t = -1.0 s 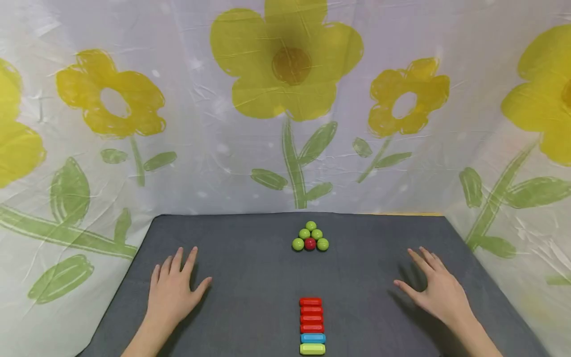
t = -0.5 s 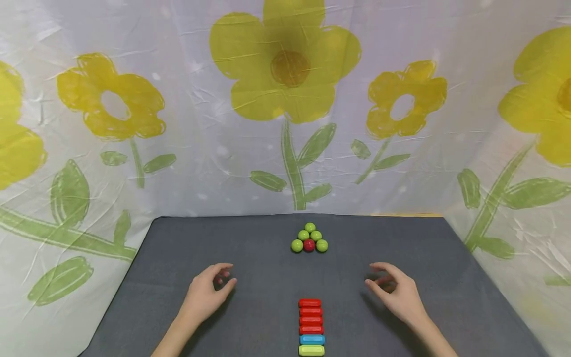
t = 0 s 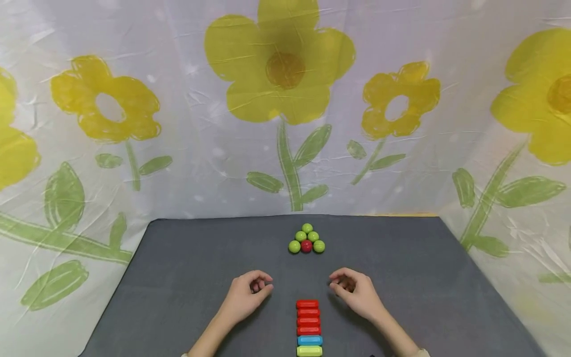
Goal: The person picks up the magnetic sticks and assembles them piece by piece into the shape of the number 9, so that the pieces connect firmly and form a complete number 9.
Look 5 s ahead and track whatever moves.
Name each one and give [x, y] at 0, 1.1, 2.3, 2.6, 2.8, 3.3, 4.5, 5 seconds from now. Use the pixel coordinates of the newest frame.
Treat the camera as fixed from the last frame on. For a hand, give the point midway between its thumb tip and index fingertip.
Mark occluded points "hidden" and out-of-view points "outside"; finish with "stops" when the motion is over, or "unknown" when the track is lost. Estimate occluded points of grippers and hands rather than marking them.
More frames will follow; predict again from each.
red magnetic stick: [307, 304] [307, 304] [308, 303] [307, 298] [307, 295] [306, 284] [304, 277] [304, 278]
left hand: [266, 282] [291, 293] [294, 299] [293, 296] [293, 293] [292, 280] [293, 274] [293, 275]
right hand: [322, 280] [312, 293] [308, 299] [307, 294] [307, 292] [307, 279] [316, 250] [312, 243]

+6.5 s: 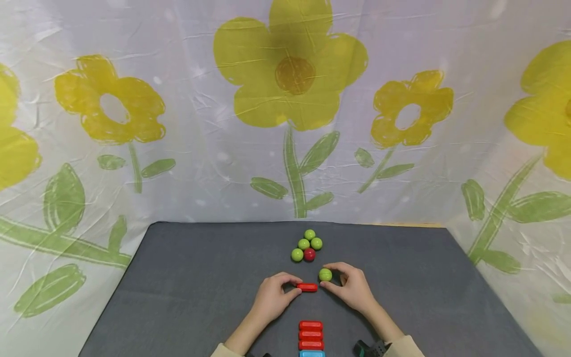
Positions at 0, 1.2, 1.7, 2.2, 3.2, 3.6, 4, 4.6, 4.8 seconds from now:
green magnetic ball: [326, 275] [326, 287] stops
left hand: [296, 284] [297, 284] [297, 285] [294, 279] [288, 253] stops

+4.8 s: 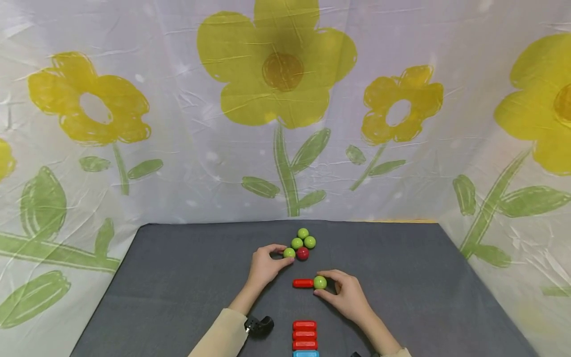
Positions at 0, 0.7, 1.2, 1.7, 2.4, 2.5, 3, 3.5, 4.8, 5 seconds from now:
green magnetic ball: [289, 254] [285, 273] [286, 277] stops
left hand: [284, 251] [280, 270] [281, 275] [283, 277] [283, 277] [283, 277] [280, 272] [292, 300] [299, 320] [299, 318]

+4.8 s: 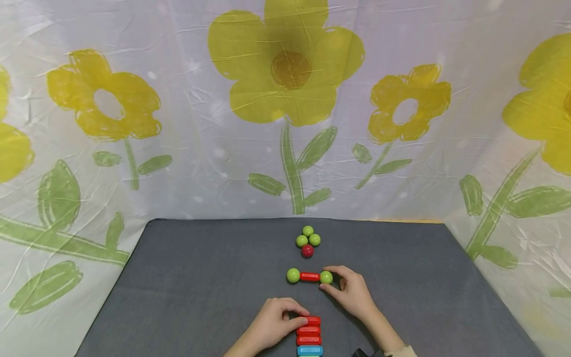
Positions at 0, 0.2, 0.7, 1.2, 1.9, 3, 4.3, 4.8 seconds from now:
red magnetic stick: [309, 321] [309, 321] [307, 313] [291, 294] [283, 287] [283, 289] [293, 292] [294, 292]
left hand: [303, 315] [303, 314] [300, 308] [284, 289] [275, 283] [275, 292] [282, 283] [291, 274]

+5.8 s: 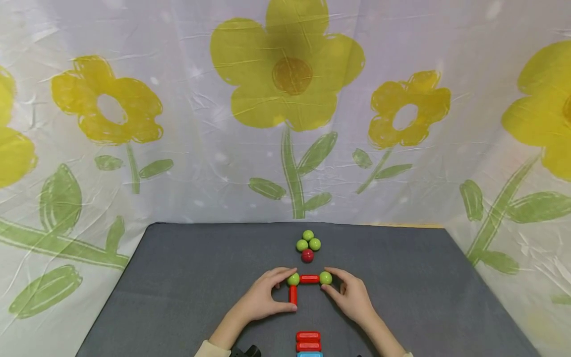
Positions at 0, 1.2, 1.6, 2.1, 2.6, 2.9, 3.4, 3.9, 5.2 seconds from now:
red magnetic ball: [308, 256] [308, 256] [308, 256] [308, 256] [307, 256] [307, 256] [309, 285] [303, 313] [295, 315]
right hand: [314, 276] [316, 274] [313, 264] [302, 250] [298, 255] [298, 255] [301, 283] [295, 308] [289, 311]

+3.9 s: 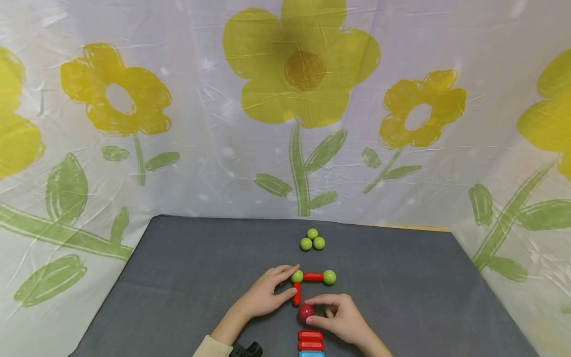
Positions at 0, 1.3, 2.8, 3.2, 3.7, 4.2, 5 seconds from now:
left hand: [293, 274] [293, 275] [295, 287] stops
right hand: [299, 307] [292, 309] [301, 302] [310, 308] [315, 322] [313, 330] [309, 331]

